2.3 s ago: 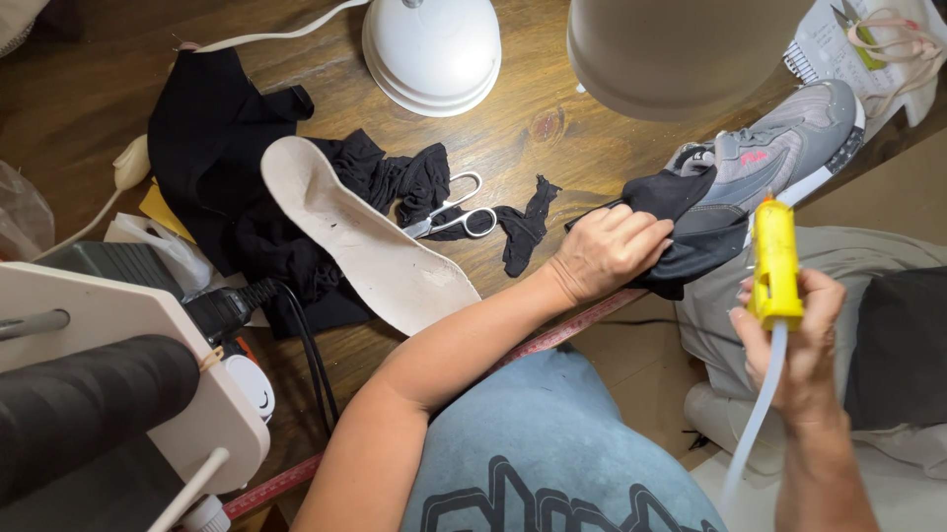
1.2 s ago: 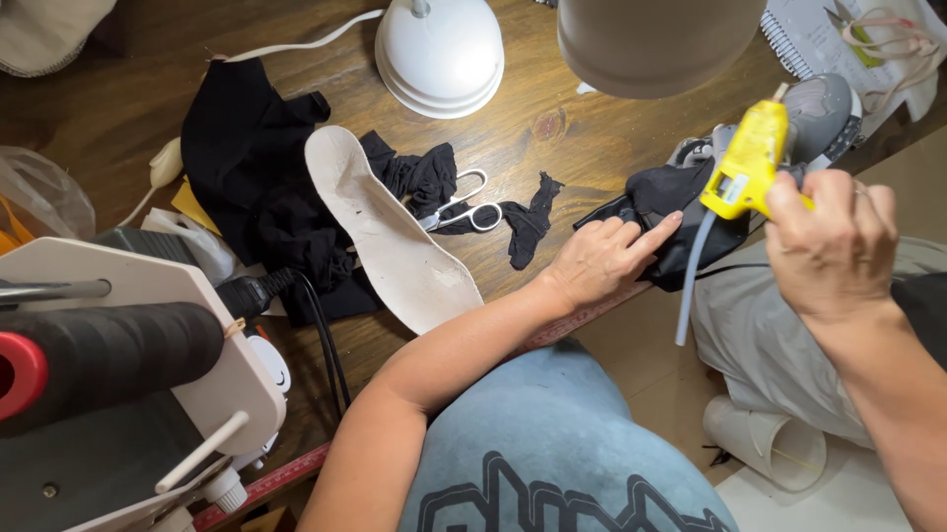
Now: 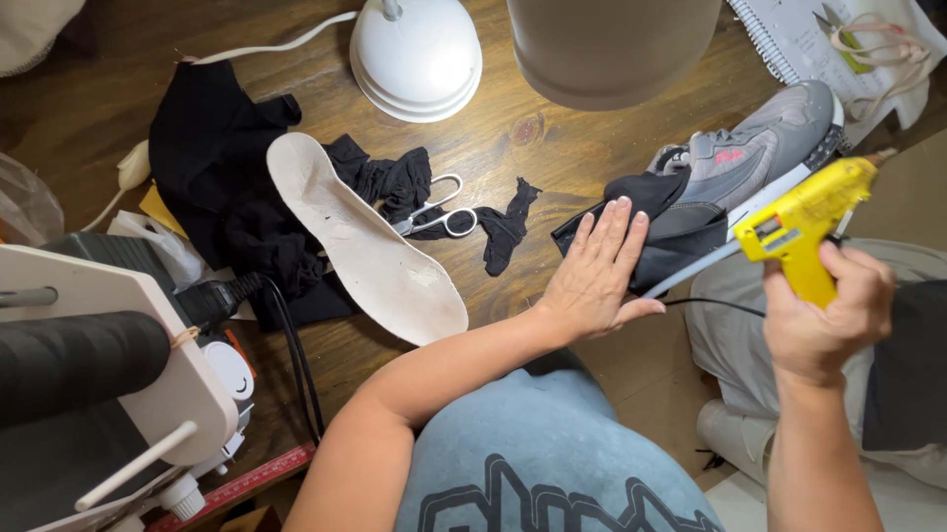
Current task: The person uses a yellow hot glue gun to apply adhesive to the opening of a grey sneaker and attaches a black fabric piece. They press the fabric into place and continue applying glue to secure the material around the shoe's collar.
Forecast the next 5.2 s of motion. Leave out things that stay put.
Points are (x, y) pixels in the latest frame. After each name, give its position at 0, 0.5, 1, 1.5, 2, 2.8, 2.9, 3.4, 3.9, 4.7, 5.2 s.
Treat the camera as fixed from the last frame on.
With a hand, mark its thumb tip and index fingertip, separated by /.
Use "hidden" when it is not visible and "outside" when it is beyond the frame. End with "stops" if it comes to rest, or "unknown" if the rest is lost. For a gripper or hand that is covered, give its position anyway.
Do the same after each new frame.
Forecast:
yellow hot glue gun: (802, 225) (780, 230) outside outside outside outside outside outside outside outside outside
grey sneaker: (744, 163) (736, 171) (786, 146) (848, 145) (812, 131) (813, 144) (801, 136) (820, 139) (811, 142) (809, 133) (818, 134)
black satin fabric piece: (658, 229) (636, 240) (759, 225) (850, 216) (852, 209) (841, 191) (831, 184) (844, 191) (839, 186) (856, 169) (851, 175)
left hand: (665, 307)/(641, 216) (637, 214)/(642, 195) (795, 137)/(770, 148) (890, 139)/(908, 92) (886, 132)/(922, 112) (837, 95)/(854, 79) (825, 89)/(853, 60) (844, 91)/(884, 45) (851, 85)/(889, 43) (823, 119)/(887, 10) (855, 127)/(887, 15)
right hand: (773, 248)/(828, 249) (738, 259)/(801, 254) (928, 249)/(937, 222) (937, 286)/(943, 239) (915, 304)/(915, 299) outside outside outside outside outside outside

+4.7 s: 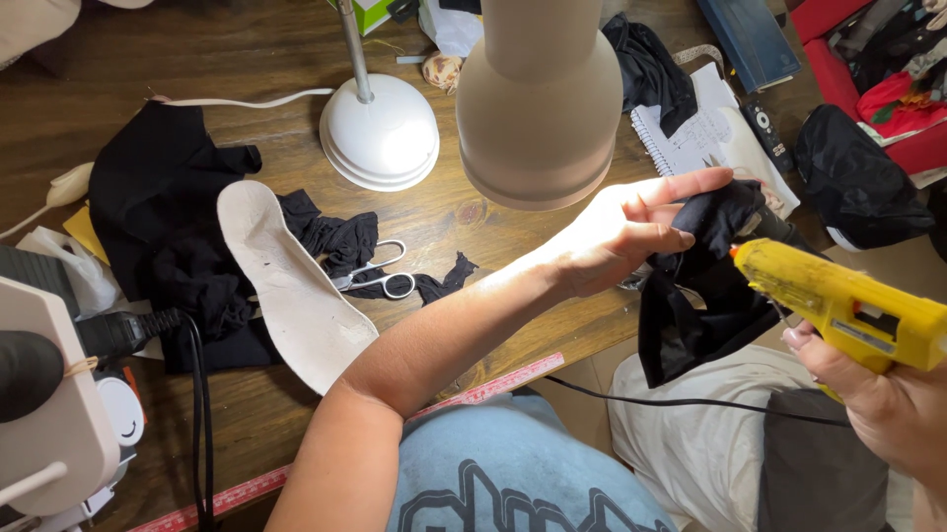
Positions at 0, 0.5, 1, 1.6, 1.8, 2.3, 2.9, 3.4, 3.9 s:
yellow hot glue gun: (843, 310) (854, 287) (883, 261) (847, 254) (846, 286) (844, 287) (881, 280) outside (830, 254)
grey sneaker: (688, 254) (693, 256) (704, 247) (675, 244) (680, 243) (686, 263) (677, 265) (655, 259) (605, 231)
black satin fabric piece: (713, 288) (708, 292) (725, 288) (740, 293) (724, 303) (713, 322) (727, 322) (751, 276) (690, 169)
left hand: (689, 246)/(730, 176) (707, 257)/(729, 180) (696, 225)/(717, 172) (735, 237)/(731, 168) (734, 266)/(723, 185) (690, 280)/(686, 220) (685, 282)/(672, 228) (718, 257)/(717, 180) (682, 210)/(675, 158)
right hand: (799, 326)/(804, 327) (808, 313)/(822, 307) (841, 312)/(878, 290) (887, 267)/(864, 262) (856, 300)/(857, 284) (854, 281)/(838, 249) (862, 306)/(856, 287) (945, 291)/(933, 298) (764, 280)/(802, 252)

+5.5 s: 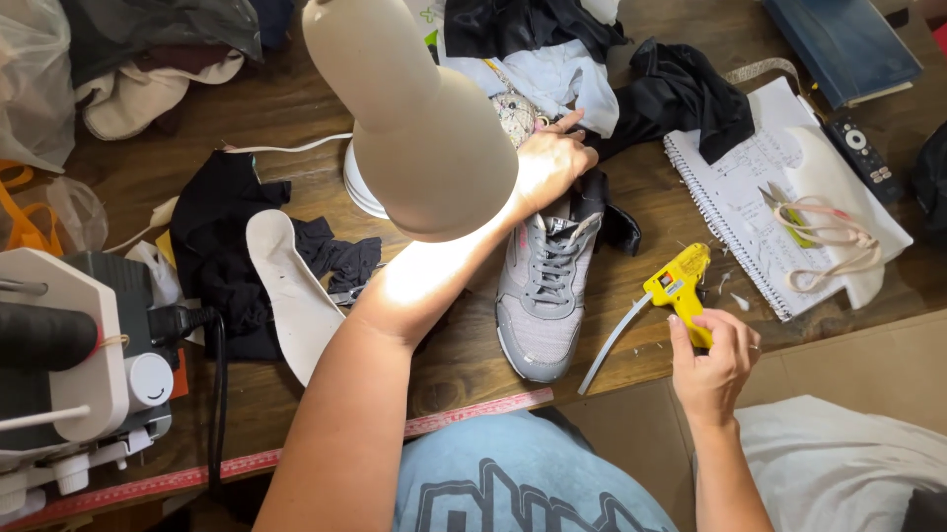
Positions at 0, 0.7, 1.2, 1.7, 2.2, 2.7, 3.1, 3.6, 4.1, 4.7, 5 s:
grey sneaker: (545, 288) (541, 284) (541, 289) (541, 293) (520, 332) (503, 348) (499, 347) (495, 357) (482, 352) (490, 362) (485, 379)
black satin fabric piece: (604, 207) (574, 167) (567, 160) (598, 195) (577, 258) (550, 275) (547, 269) (555, 294) (553, 272) (585, 291) (567, 311)
left hand: (584, 156)/(579, 163) (568, 176)/(557, 154) (552, 192)/(552, 168) (563, 181)/(556, 178) (529, 258)/(517, 167) (512, 270)/(536, 241) (526, 261)/(507, 262) (529, 271)/(523, 235) (513, 256)/(510, 244) (536, 266)/(537, 256) (505, 308)/(519, 282)
right hand: (670, 318)/(694, 322) (572, 171)/(587, 156) (582, 172)/(582, 169) (571, 203)/(605, 172) (635, 274)/(639, 229) (548, 319)/(567, 233) (559, 228)/(520, 209) (550, 249)/(541, 211) (583, 268)/(592, 247) (607, 252)/(616, 239) (627, 262)/(612, 264)

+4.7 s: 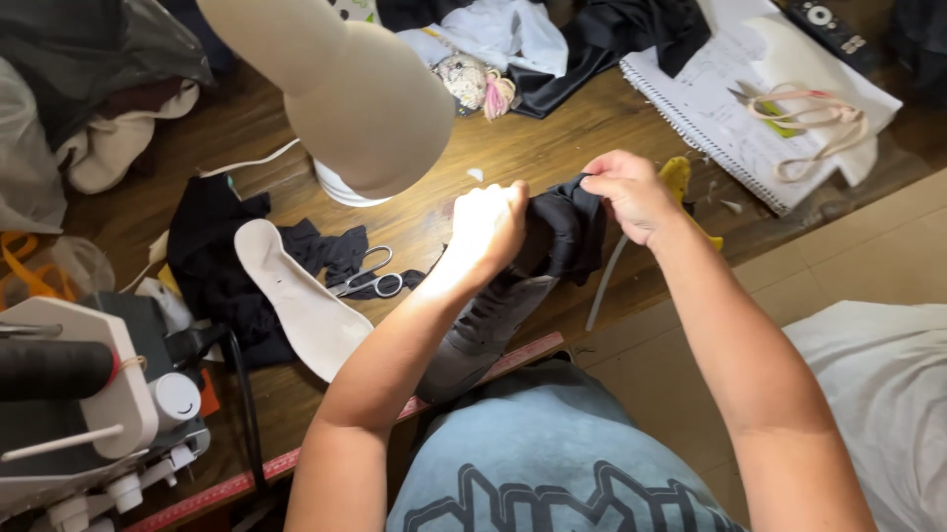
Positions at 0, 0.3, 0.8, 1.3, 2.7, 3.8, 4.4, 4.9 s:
grey sneaker: (491, 313) (483, 324) (482, 346) (502, 346) (525, 298) (507, 302) stops
black satin fabric piece: (570, 225) (549, 242) (541, 291) (609, 278) (543, 181) (584, 184) (569, 179) (549, 213)
left hand: (514, 210)/(514, 201) (486, 251)/(492, 221) (474, 291)/(490, 247) (532, 262)/(554, 252) (545, 196)/(525, 182) (537, 254)/(542, 230) (512, 158)/(511, 135) (493, 194)/(483, 191)
right hand: (583, 182)/(590, 169) (600, 183)/(587, 190) (596, 229)/(578, 238) (670, 199)/(663, 193) (590, 218)/(591, 207) (655, 169)/(653, 182) (578, 122)/(581, 128) (543, 185)/(567, 180)

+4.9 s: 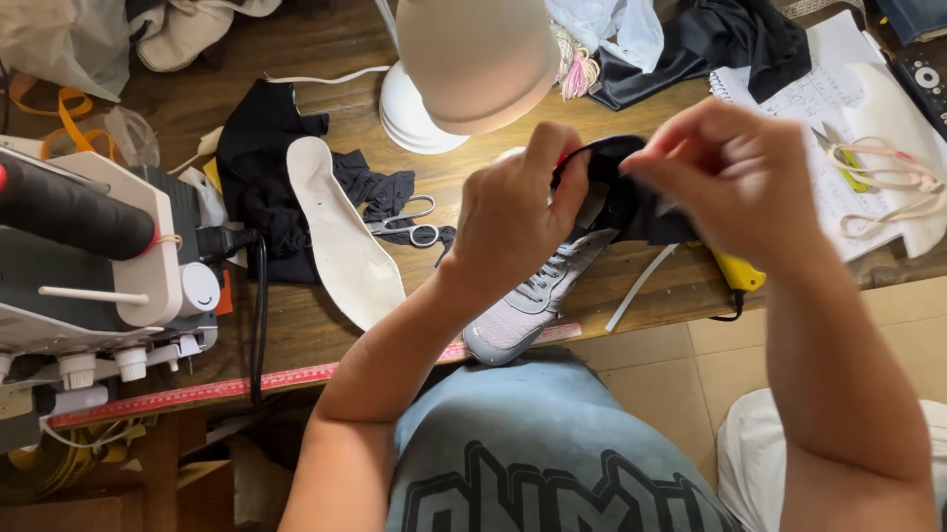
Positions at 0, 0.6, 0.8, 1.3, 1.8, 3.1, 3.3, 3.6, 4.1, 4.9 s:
grey sneaker: (545, 278) (552, 286) (560, 279) (560, 279) (560, 279) (600, 279) (619, 289) (674, 317) (674, 317) (551, 190)
black satin fabric piece: (629, 189) (620, 173) (656, 189) (678, 129) (665, 150) (635, 207) (625, 223) (709, 239) (649, 232) (640, 207)
left hand: (580, 156)/(570, 151) (601, 159)/(628, 140) (592, 168)/(631, 141) (718, 187)/(669, 113) (641, 140)/(650, 114) (639, 183)/(657, 172) (603, 194)/(616, 186) (662, 182)/(686, 179) (562, 264)/(558, 254) (539, 202)/(543, 198)
right hand: (630, 161)/(656, 161) (610, 199)/(625, 174) (681, 167)/(682, 145) (706, 101)/(717, 80) (681, 159)/(658, 108) (623, 279)/(612, 192) (656, 288)/(611, 172) (685, 262)/(615, 215) (623, 184)/(626, 177) (646, 113)/(661, 119)

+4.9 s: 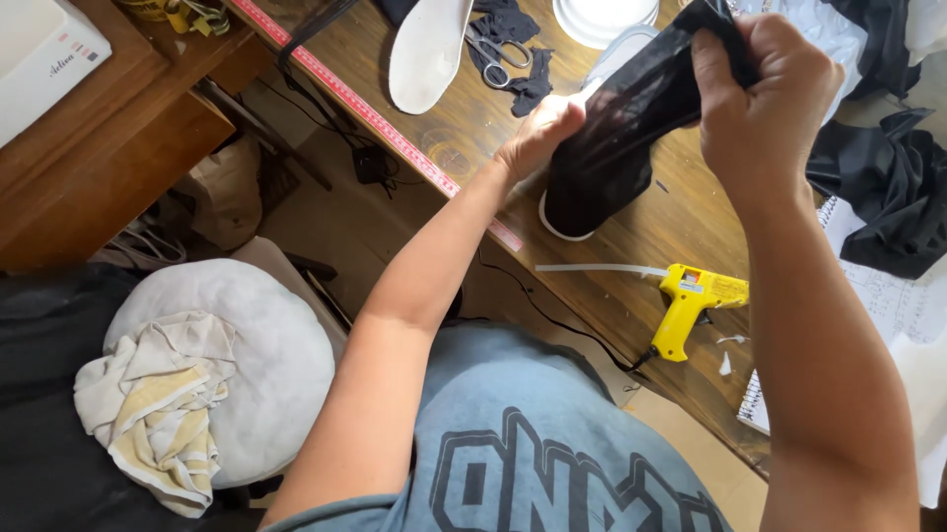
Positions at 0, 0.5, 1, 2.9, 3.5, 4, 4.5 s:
grey sneaker: (599, 111) (587, 130) (587, 130) (587, 130) (628, 85) (623, 71) (623, 71)
black satin fabric piece: (629, 126) (606, 132) (609, 122) (657, 199) (639, 137) (568, 143) (544, 150)
left hand: (580, 98)/(584, 96) (673, 104)/(634, 89) (637, 81)/(632, 32) (495, 227)/(487, 113) (560, 198)/(572, 86) (513, 145)/(496, 142) (479, 141)/(510, 127)
right hand: (704, 34)/(711, 56) (630, 156)/(659, 101) (651, 74)/(657, 97) (744, 152)/(758, 154) (700, 103)/(716, 100) (561, 222)/(582, 205) (610, 266)/(633, 268)

